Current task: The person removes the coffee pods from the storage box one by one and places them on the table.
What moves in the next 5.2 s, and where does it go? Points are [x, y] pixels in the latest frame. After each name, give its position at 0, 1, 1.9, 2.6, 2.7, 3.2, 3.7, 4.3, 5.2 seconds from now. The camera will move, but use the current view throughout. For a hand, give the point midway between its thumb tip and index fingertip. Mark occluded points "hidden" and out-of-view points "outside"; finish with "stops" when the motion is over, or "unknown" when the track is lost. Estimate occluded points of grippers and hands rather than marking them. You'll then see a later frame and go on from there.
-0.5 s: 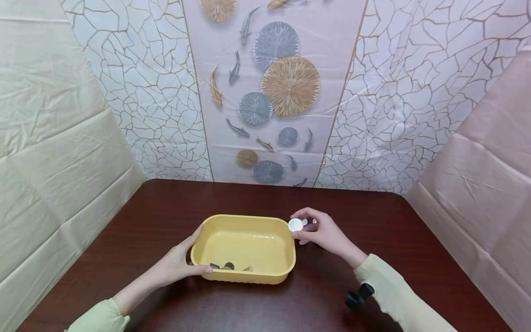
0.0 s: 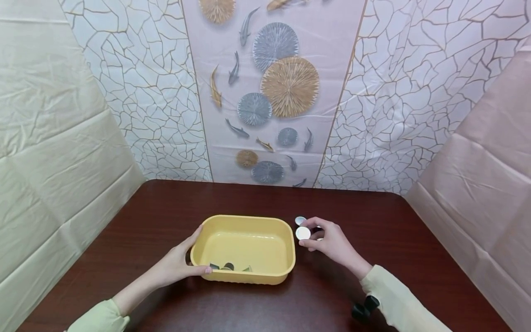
red coffee pod with white top: [303, 234] [304, 249] stops
right hand: [305, 235] [306, 249] [307, 251] [308, 252] [308, 252] [308, 252] [309, 250] [312, 243] [287, 231]

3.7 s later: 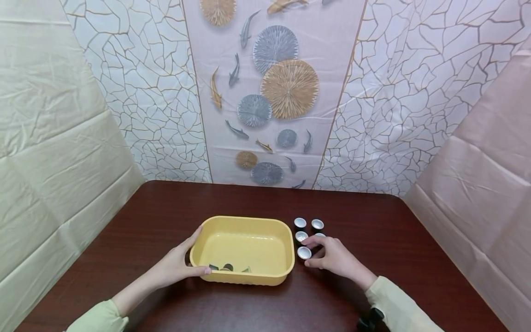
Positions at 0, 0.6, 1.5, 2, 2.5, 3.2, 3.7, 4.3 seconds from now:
right hand: [308, 252] [311, 244] [286, 232] [271, 235] [257, 236] [231, 253] [231, 266] [232, 269]

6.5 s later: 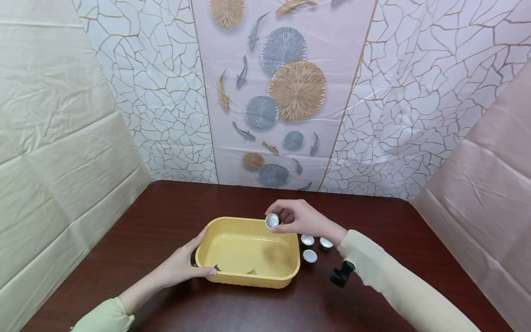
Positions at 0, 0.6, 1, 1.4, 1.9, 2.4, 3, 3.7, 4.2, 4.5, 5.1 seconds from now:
black coffee pod with white top: [272, 220] [290, 220] [302, 225] [311, 229] [319, 234] [325, 240] [328, 251] [329, 258] stops
right hand: [274, 222] [292, 222] [304, 226] [312, 230] [321, 234] [328, 240] [331, 251] [332, 257] stops

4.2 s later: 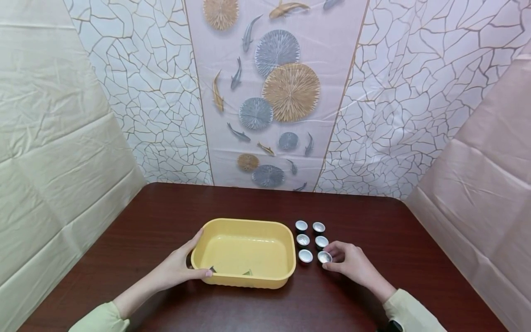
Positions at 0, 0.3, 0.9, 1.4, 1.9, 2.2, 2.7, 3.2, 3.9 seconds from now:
right hand: [328, 257] [328, 257] [328, 258] [328, 258] [328, 257] [331, 256] [330, 245] [321, 234] [297, 229]

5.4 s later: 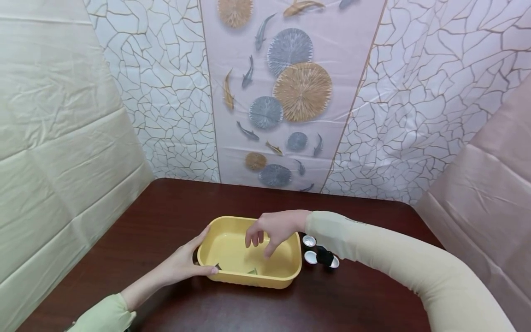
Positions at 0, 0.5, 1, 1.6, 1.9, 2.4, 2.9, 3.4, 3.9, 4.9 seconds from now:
green coffee pod with white top: [254, 272] [254, 272] [253, 271] [253, 271] [253, 270] [254, 268] [254, 262] [261, 252] [267, 248] [275, 239]
right hand: [261, 251] [256, 267] [254, 272] [260, 273] [259, 272] [258, 271] [257, 266] [262, 256] [269, 251] [278, 241]

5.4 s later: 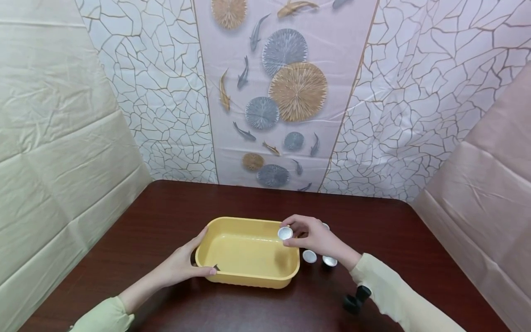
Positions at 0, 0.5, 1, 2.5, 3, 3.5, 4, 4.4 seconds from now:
green coffee pod with white top: [285, 234] [301, 240] [308, 249] [312, 278] stops
right hand: [287, 235] [302, 241] [310, 249] [313, 279] [313, 279] [313, 278] [313, 275] [315, 270]

